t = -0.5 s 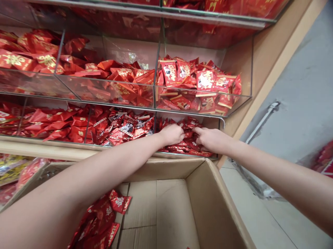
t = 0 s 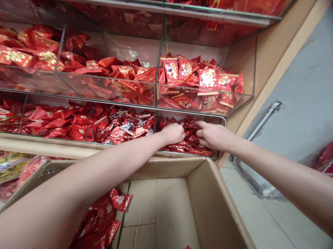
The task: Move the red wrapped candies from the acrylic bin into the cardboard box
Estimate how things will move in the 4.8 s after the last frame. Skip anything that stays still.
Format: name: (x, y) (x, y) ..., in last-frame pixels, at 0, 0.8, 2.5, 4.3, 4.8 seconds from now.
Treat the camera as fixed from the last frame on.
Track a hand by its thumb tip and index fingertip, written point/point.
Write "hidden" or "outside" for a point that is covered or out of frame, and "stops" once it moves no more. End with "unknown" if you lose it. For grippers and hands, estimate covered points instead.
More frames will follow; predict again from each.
red wrapped candy: hidden (228, 143) (241, 161) (236, 164) (240, 167)
left hand: (185, 134)/(180, 136) (194, 140)/(197, 138) (201, 145)/(197, 148) unknown
right hand: (199, 138)/(201, 138) (245, 147)/(244, 147) (260, 163)/(256, 164) (254, 166)/(250, 166) (256, 168)/(252, 169)

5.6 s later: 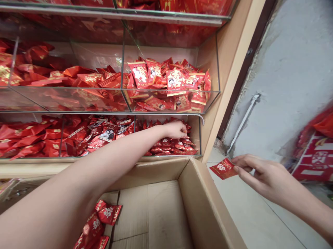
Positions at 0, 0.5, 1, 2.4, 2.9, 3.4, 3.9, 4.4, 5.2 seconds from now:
red wrapped candy: (224, 169) (197, 141) (174, 134) (175, 146) hidden hidden hidden hidden hidden
red wrapped candy: outside outside outside outside outside outside outside (127, 193) (123, 195)
left hand: (186, 136)/(184, 137) (164, 143)/(165, 143) (164, 146)/(163, 147) (168, 148)/(166, 148) (145, 159)/(151, 160) outside outside/(137, 243) (114, 192)/(131, 198) (121, 185)/(121, 195)
right hand: (237, 168)/(234, 169) (210, 142)/(211, 144) (179, 129)/(182, 132) (178, 147)/(178, 148) (176, 155)/(175, 155) unknown

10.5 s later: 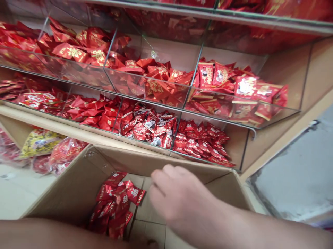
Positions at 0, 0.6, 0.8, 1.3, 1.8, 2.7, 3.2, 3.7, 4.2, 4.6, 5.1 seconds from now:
red wrapped candy: hidden outside (174, 178) (172, 159) (160, 154) (199, 141) (212, 138) (218, 145) (219, 146) stops
right hand: (157, 200)/(159, 202) (153, 198)/(156, 201) (183, 146)/(174, 145) (176, 152)/(183, 152) (172, 163)/(173, 167) (203, 144)/(205, 146) (218, 136)/(219, 140) (225, 144)/(225, 147) stops

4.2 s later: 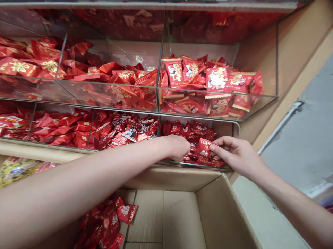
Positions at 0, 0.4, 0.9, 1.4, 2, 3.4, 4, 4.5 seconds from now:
red wrapped candy: (204, 148) (205, 147) (206, 147) (194, 146) (191, 154) hidden hidden hidden
red wrapped candy: hidden hidden hidden hidden hidden hidden (177, 145) (184, 150)
left hand: (182, 159)/(182, 158) (181, 158)/(178, 158) (181, 158)/(180, 158) (178, 151)/(175, 153) (187, 155)/(184, 150) unknown
right hand: (211, 147)/(212, 150) (211, 146)/(212, 149) (211, 147)/(212, 148) (203, 145)/(203, 146) (197, 154)/(196, 156) (196, 146)/(197, 148) (182, 134)/(181, 136) (192, 141)/(190, 142)

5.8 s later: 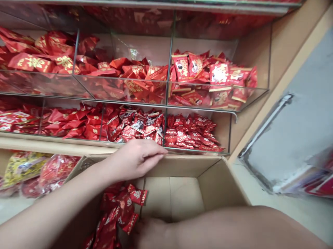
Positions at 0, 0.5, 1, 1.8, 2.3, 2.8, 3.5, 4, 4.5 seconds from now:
red wrapped candy: hidden (141, 170) (149, 139) (140, 145) (178, 139) hidden hidden hidden hidden
left hand: (161, 157)/(169, 156) (147, 123)/(161, 140) (152, 132)/(150, 119) (143, 132)/(145, 121) (176, 143)/(181, 140) (185, 146)/(184, 140) (187, 143)/(189, 136) (181, 127)/(183, 127) (186, 125)/(184, 120)
right hand: outside (143, 162)/(127, 161) (154, 145)/(152, 129) (148, 155)/(142, 155) (199, 135)/(198, 137) (191, 140)/(193, 142) (192, 141)/(192, 140) (192, 123)/(186, 123) (195, 120)/(192, 119)

